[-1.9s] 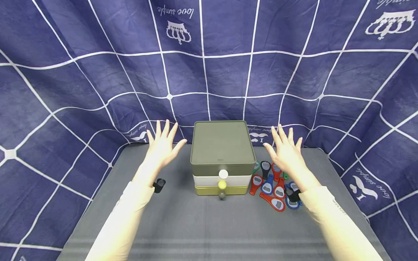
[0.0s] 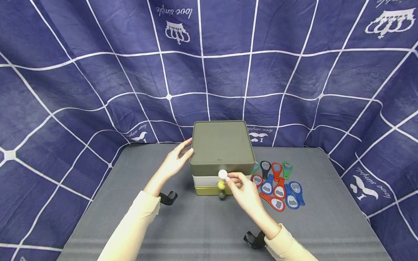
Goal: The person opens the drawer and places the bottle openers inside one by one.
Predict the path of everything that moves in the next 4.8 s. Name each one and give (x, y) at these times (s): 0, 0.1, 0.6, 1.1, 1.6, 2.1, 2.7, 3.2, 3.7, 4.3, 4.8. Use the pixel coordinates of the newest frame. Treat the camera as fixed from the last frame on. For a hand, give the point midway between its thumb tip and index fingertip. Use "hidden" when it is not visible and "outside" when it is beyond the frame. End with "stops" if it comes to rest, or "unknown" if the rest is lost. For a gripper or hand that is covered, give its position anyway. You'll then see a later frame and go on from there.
olive green drawer with white knob: (223, 170) (223, 170) (222, 170) (223, 177) (224, 186) stops
blue bottle opener: (297, 191) (297, 191) (297, 191) (297, 191) (297, 191) (297, 191) (297, 191) (297, 191) (296, 188) (297, 188) (291, 174)
right hand: (224, 180) (222, 180) (221, 175) (222, 188) (221, 207) (223, 209) (283, 200) (304, 192) (300, 191) (301, 192) (296, 174)

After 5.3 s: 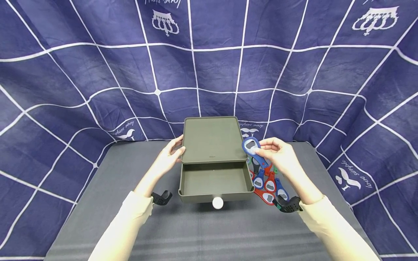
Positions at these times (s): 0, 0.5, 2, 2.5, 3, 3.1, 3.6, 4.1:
blue bottle opener: (254, 150) (221, 171) (209, 188) stops
right hand: (256, 149) (219, 168) (230, 165) (270, 160) (282, 178) (282, 181) (282, 190) (282, 192)

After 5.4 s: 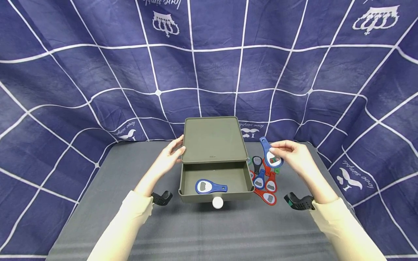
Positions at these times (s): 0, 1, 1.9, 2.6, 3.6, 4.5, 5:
blue bottle opener: (270, 154) (228, 176) (228, 181) stops
right hand: (270, 149) (222, 173) (226, 176) (261, 156) (274, 181) (272, 185) (277, 177)

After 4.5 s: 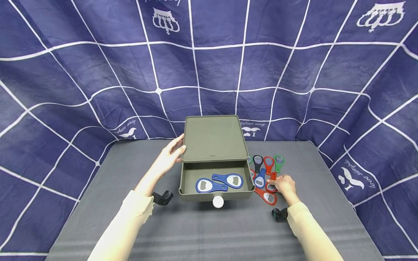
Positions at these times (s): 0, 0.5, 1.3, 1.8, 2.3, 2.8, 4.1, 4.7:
red bottle opener: (272, 183) (278, 179) (257, 152) (225, 163) (208, 180) (204, 184) (203, 177) (203, 177)
right hand: (273, 185) (278, 177) (257, 148) (223, 159) (205, 177) (202, 183) (218, 221) (214, 212)

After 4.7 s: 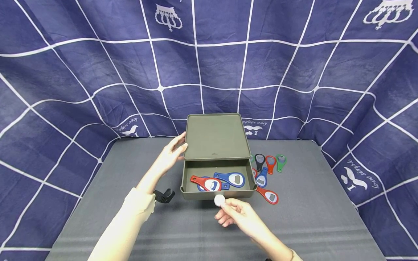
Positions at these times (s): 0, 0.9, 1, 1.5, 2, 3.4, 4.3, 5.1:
olive green drawer with white knob: (218, 181) (218, 176) (218, 174) (218, 167) stops
white drawer with yellow knob: hidden hidden hidden (216, 176) (216, 176) (217, 176) (218, 186) (218, 192)
right hand: (216, 210) (214, 195) (214, 191) (213, 178) (213, 175) (213, 182) (213, 205) (214, 219)

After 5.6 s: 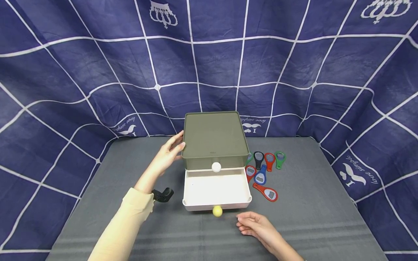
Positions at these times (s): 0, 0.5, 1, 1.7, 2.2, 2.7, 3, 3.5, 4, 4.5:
red bottle opener: (266, 193) (266, 193) (266, 193) (266, 193) (269, 194) (261, 181) (243, 184) (220, 194) (217, 197) (216, 196)
right hand: (235, 221) (265, 193) (267, 190) (264, 195) (268, 190) (258, 177) (240, 182) (216, 192) (212, 195) (215, 191)

